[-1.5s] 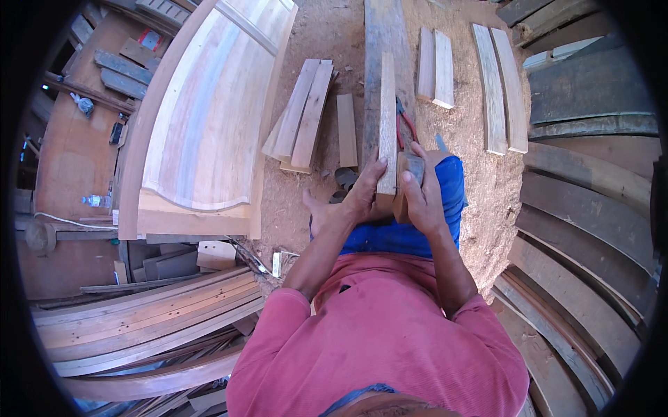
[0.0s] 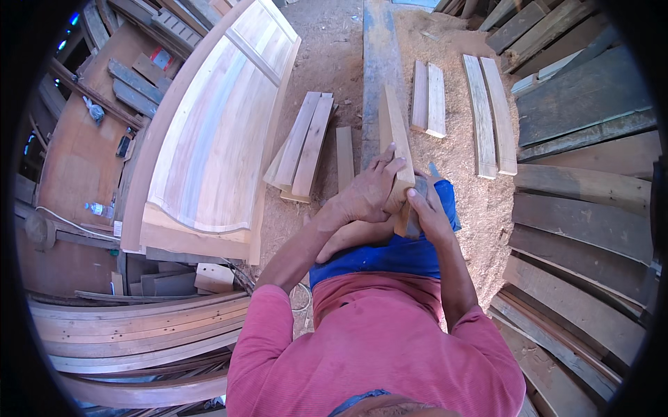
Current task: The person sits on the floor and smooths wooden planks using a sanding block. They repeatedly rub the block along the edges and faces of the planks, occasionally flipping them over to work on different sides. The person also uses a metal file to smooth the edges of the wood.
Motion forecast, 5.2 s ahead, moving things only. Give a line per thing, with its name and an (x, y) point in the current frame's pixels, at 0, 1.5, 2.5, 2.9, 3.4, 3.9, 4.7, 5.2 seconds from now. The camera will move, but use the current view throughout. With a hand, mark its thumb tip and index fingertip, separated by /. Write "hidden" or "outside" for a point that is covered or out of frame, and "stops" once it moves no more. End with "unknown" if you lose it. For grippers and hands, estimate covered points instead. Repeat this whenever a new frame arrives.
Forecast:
light wooden plank: (398, 146) (435, 120) (407, 106) (346, 158) (328, 200) (338, 207) (320, 211) (327, 207)
brown wooden sanding block: (412, 208) (464, 92) (433, 175) (432, 136) (355, 156) (369, 149) (365, 139) (357, 124)
left hand: (390, 213)/(399, 157) (450, 175)/(414, 75) (418, 142)/(387, 74) (355, 117)/(352, 80) (314, 127)/(332, 101) (337, 134)/(344, 109) (308, 125)/(323, 101) (313, 116)/(328, 109)
right hand: (409, 191)/(408, 169) (460, 77)/(464, 55) (440, 153)/(436, 137) (430, 141)/(453, 90) (342, 163)/(371, 114) (363, 141)/(383, 101) (367, 127)/(375, 85) (347, 125)/(365, 86)

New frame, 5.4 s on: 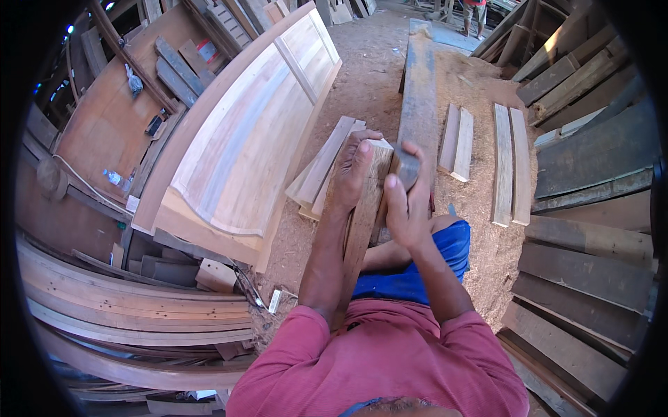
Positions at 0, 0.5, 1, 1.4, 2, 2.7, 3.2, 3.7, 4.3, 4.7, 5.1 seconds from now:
light wooden plank: (362, 224) (354, 224) (339, 218) (381, 147) (405, 197) (400, 223) (396, 217) (401, 217) (393, 212) (397, 211) (377, 149)
brown wooden sanding block: (400, 177) (417, 141) (408, 230) (429, 227) (415, 244) (410, 269) (398, 276) (414, 246) (414, 245) (421, 245) (432, 243)
left hand: (365, 142)/(379, 138) (348, 146)/(366, 134) (346, 158)/(338, 118) (405, 176)/(351, 117) (399, 241)/(399, 190) (373, 283)/(377, 256) (377, 252)/(397, 254) (386, 258)/(393, 248) (368, 269)/(392, 254) (372, 259)/(395, 242) (378, 169)/(367, 136)
right hand: (391, 173)/(409, 140) (421, 120)/(420, 102) (412, 211)/(409, 201) (438, 209)/(434, 199) (427, 223)/(415, 216) (406, 243)/(396, 240) (399, 262)/(407, 245) (410, 237)/(418, 221) (417, 234)/(417, 222) (433, 232)/(423, 225) (449, 233)/(431, 226)

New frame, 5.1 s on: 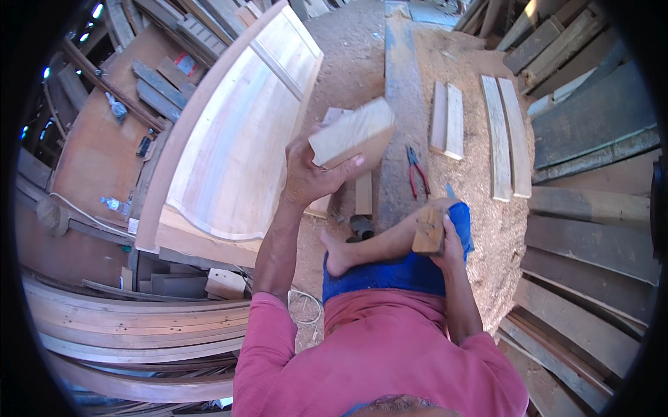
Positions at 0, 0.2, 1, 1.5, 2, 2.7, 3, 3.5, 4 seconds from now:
light wooden plank: (353, 141) (332, 160) (337, 211) (363, 223) (366, 217) (341, 206) (326, 211) (365, 199) (370, 205)
brown wooden sanding block: (430, 229) (431, 231) (394, 185) (406, 134) (410, 117) (404, 196) stops
left hand: (357, 162)/(341, 129) (341, 137)/(319, 90) (322, 128)/(336, 122) (356, 128)/(383, 129) (344, 129)/(381, 127) (321, 141)/(330, 121) (300, 166)/(321, 156) (365, 170)/(369, 154) (373, 184)/(379, 161)
right hand: (447, 217)/(428, 212) (445, 216)/(428, 211) (400, 176)/(406, 141) (402, 137)/(424, 102) (405, 99)/(404, 95) (434, 171)/(438, 166) (473, 233)/(479, 241) (463, 254)/(465, 261) (461, 245)/(465, 251)

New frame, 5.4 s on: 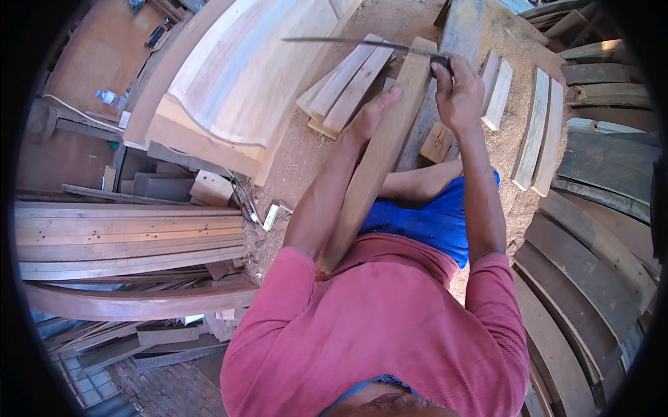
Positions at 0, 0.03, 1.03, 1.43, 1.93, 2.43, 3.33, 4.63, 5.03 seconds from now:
light wooden plank: (383, 151) (382, 151) (360, 154) (358, 166) (355, 170) (360, 179) (365, 187) (390, 185) (374, 166)
metal try square with dark handle: (381, 45) (380, 41) (345, 78) (342, 85) (336, 119) (331, 118) (329, 155) (400, 45) (349, 107)
left hand: (397, 89)/(406, 80) (393, 87)/(403, 79) (364, 112)/(378, 111) (368, 120)/(377, 118) (359, 146)/(371, 148) (351, 134)/(371, 136) (353, 144)/(371, 151) (386, 172)/(394, 136) (370, 128)/(385, 117)
right hand: (438, 64)/(441, 57) (435, 62)/(437, 55) (389, 91)/(390, 86) (382, 101)/(386, 97) (375, 139)/(376, 136) (375, 133)/(375, 128) (376, 168)/(372, 163) (442, 82)/(443, 80) (411, 142)/(406, 134)

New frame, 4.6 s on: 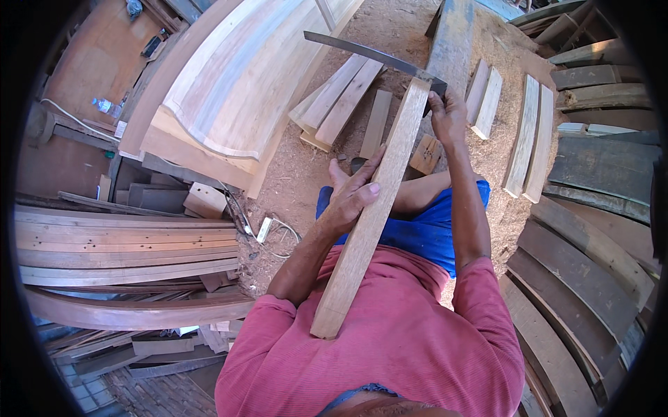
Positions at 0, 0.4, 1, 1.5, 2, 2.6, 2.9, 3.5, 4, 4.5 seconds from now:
light wooden plank: (378, 198) (363, 179) (344, 185) (326, 179) (317, 160) (310, 151) (288, 122) (370, 94) (380, 131) (385, 165)
metal try square with dark handle: (386, 59) (337, 122) (305, 211) (432, 111) (507, 171) (468, 170) (471, 175) (467, 197) (467, 199) (525, 164)
left hand: (374, 186)/(381, 150) (359, 142)/(373, 130) (331, 145)/(349, 145) (298, 157)/(325, 144) (295, 175)/(311, 150) (284, 178)/(322, 155) (275, 150)/(280, 135) (376, 101)/(367, 89) (391, 143)/(381, 128) (385, 176)/(379, 160)
right hand: (430, 94)/(431, 92) (398, 155)/(393, 148) (360, 217)/(356, 211) (454, 154)/(449, 149) (505, 188)/(502, 191) (474, 217)/(471, 220) (463, 217)/(461, 228) (452, 222)/(450, 229) (461, 224)/(458, 229) (526, 199)/(525, 195)

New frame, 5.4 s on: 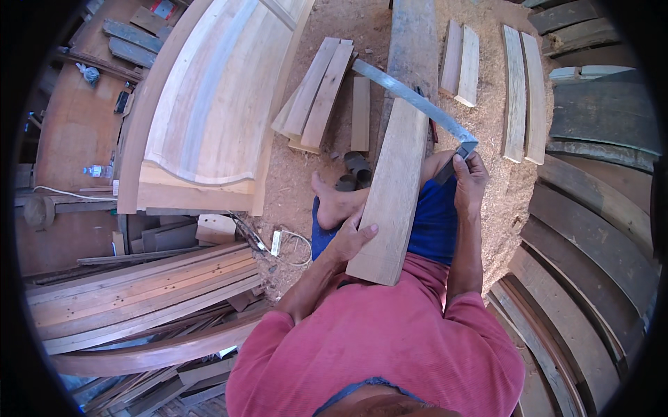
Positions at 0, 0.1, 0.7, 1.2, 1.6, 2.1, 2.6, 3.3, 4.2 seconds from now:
light wooden plank: (392, 191) (393, 180) (396, 170) (397, 166) (399, 165) (376, 170) (375, 188) (372, 184) (373, 183)
metal try square with dark handle: (426, 106) (409, 107) (360, 132) (344, 170) (351, 163) (342, 171) (380, 86) (372, 78) (370, 83)
left hand: (379, 223)/(379, 201) (369, 213)/(386, 204) (370, 190)/(402, 191) (376, 178)/(405, 179) (377, 176)/(408, 179) (348, 202)/(371, 212) (341, 229)/(365, 242) (340, 223)/(368, 240) (341, 220)/(368, 241)
right hand: (457, 157)/(456, 152) (445, 160)/(445, 154) (412, 166)/(408, 154) (410, 202)/(407, 194) (414, 201)/(410, 194) (403, 188)/(407, 185) (417, 106)/(416, 102) (405, 102)/(404, 99) (406, 105)/(406, 105)

